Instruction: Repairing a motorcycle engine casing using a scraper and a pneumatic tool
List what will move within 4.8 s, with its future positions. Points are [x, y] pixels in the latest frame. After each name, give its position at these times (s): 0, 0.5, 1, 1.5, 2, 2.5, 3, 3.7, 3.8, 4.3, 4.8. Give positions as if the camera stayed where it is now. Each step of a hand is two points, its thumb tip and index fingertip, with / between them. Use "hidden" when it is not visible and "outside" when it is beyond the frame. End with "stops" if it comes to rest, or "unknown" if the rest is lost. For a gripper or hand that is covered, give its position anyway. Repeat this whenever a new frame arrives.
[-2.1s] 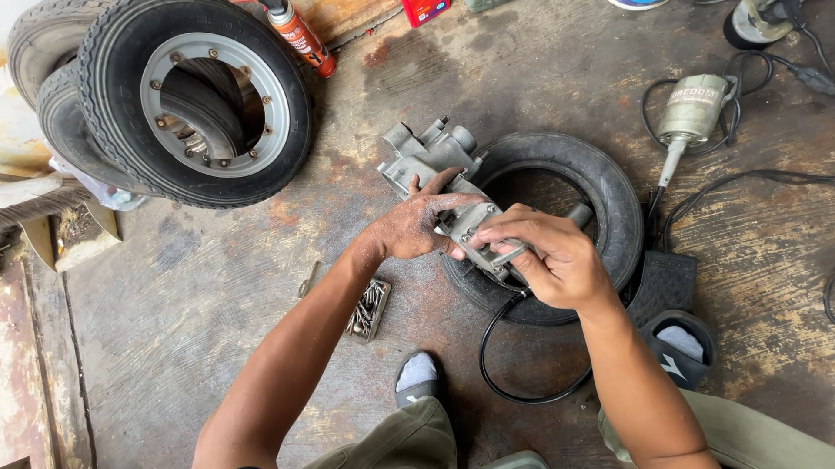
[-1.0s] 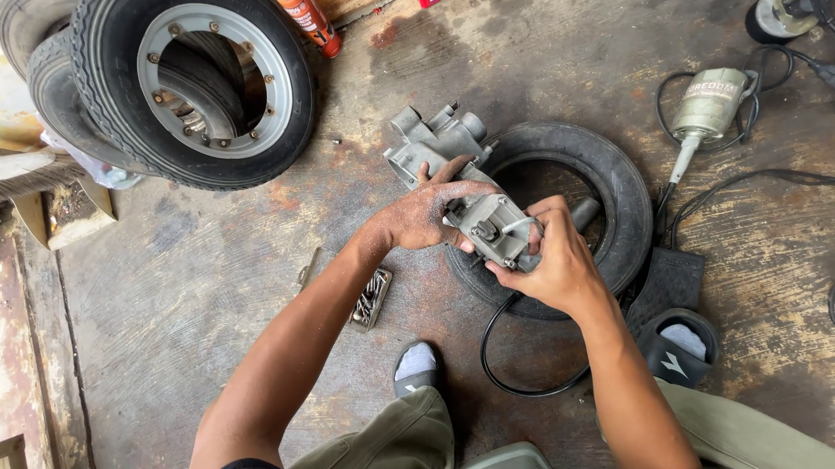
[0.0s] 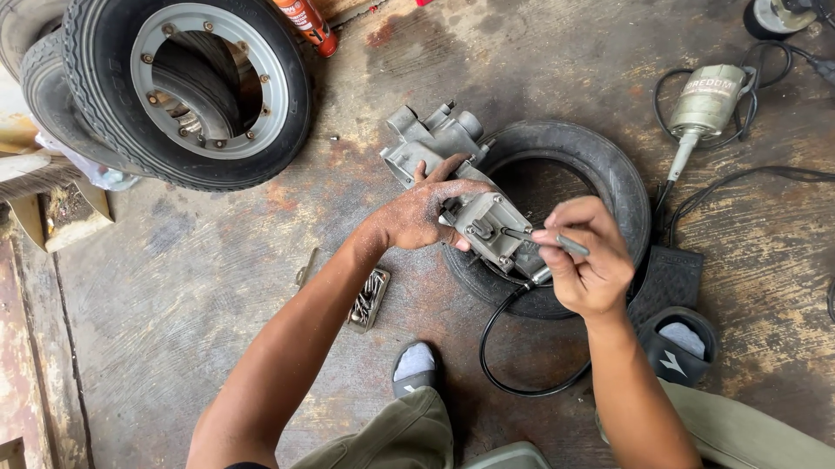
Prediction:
aluminium engine casing: [444, 160] [444, 161] [446, 160] [445, 159] [446, 168] [462, 191] [460, 198] [466, 186] [463, 187] [461, 189] [456, 194]
small square metal housing: [493, 228] [493, 228] [495, 226] [496, 221] [498, 194] [552, 177] [531, 189] [571, 187] [576, 189] [576, 196] [575, 196]
L-shaped hex key: [548, 240] [584, 253] [574, 241] [633, 221] [546, 184] [621, 196] [605, 206] [652, 217] [656, 218] [656, 226] [660, 228]
left hand: [467, 257]/[490, 187] [467, 255]/[492, 184] [470, 253]/[493, 181] [471, 249]/[491, 178] [477, 229]/[489, 155] [460, 145]/[472, 142] [455, 160]/[460, 160] [496, 239]/[499, 183] [496, 250]/[500, 194] [483, 252]/[492, 203] [449, 220]/[440, 214]
right hand: [546, 248]/[534, 236] [554, 252]/[569, 248] [574, 248]/[554, 238] [643, 227]/[614, 218] [491, 224]/[535, 188] [549, 204]/[610, 203] [528, 217]/[591, 212] [578, 215]/[637, 218] [581, 215]/[642, 221] [580, 222]/[640, 228] [580, 223]/[642, 230]

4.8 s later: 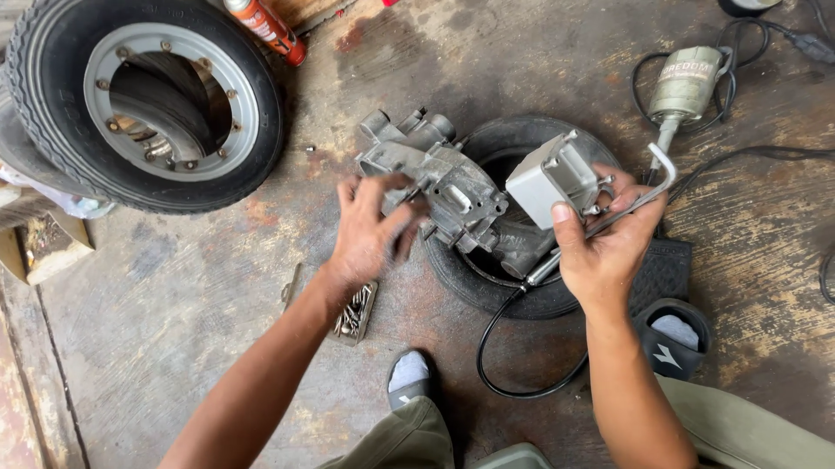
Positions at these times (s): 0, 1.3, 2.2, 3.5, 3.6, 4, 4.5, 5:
aluminium engine casing: [444, 185] [444, 185] [444, 185] [426, 178] [429, 177] [451, 149] [448, 156] [447, 162]
small square metal housing: [553, 180] [373, 239] [397, 252] hidden hidden [396, 266] stops
L-shaped hex key: [637, 203] [393, 230] [417, 250] [442, 307] stops
silver rotary grinder handpiece with black flexible shaft: [543, 270] [543, 270] [543, 270] [543, 270] [543, 270] [543, 270] [543, 270] [561, 251]
left hand: [432, 214]/[423, 209] [323, 188]/[332, 177] [390, 276]/[386, 260] [384, 178]/[398, 181] [396, 181]/[410, 179] [423, 162]/[443, 162] [415, 170]/[435, 160] [408, 177]/[426, 161]
right hand: [561, 206]/[620, 207] [377, 263]/[399, 246] [402, 280]/[422, 261] [456, 258]/[493, 181] [463, 252]/[498, 183] [458, 250]/[522, 196] [454, 257]/[517, 200] [547, 245]/[576, 236]

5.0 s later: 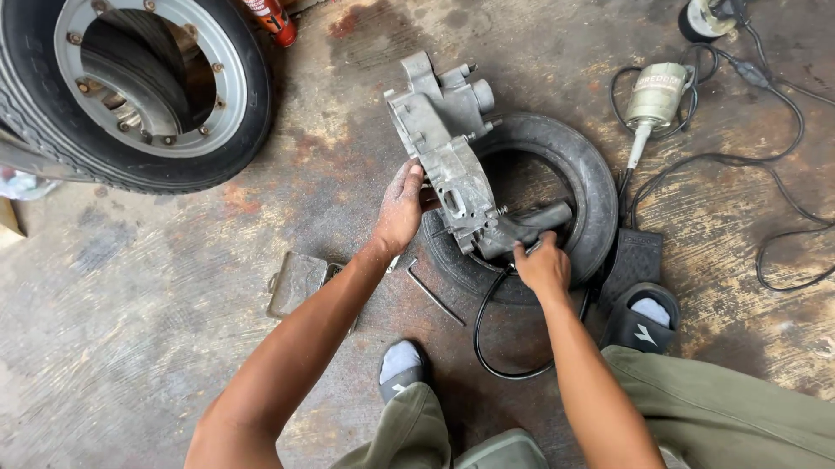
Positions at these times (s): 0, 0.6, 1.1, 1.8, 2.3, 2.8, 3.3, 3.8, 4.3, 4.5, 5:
aluminium engine casing: [450, 156] [449, 161] [453, 159] [430, 165] [433, 169] [418, 166] stops
silver rotary grinder handpiece with black flexible shaft: [532, 249] [559, 230] [591, 178] [523, 213] [515, 219] [503, 218] [491, 219] stops
left hand: [414, 168]/[428, 155] [415, 166]/[430, 155] [417, 160]/[426, 153] [435, 200]/[420, 181] [480, 239]/[458, 198] [488, 233]/[457, 201] [505, 235]/[458, 203] [512, 228]/[461, 202] [506, 222]/[461, 203] stops
right hand: [519, 243]/[542, 237] [541, 248]/[548, 227] [587, 187]/[597, 175] [528, 230]/[520, 195] [530, 231]/[514, 203] [516, 231]/[510, 204] [502, 229]/[501, 201] [500, 226]/[500, 196] [505, 228]/[502, 193] stops

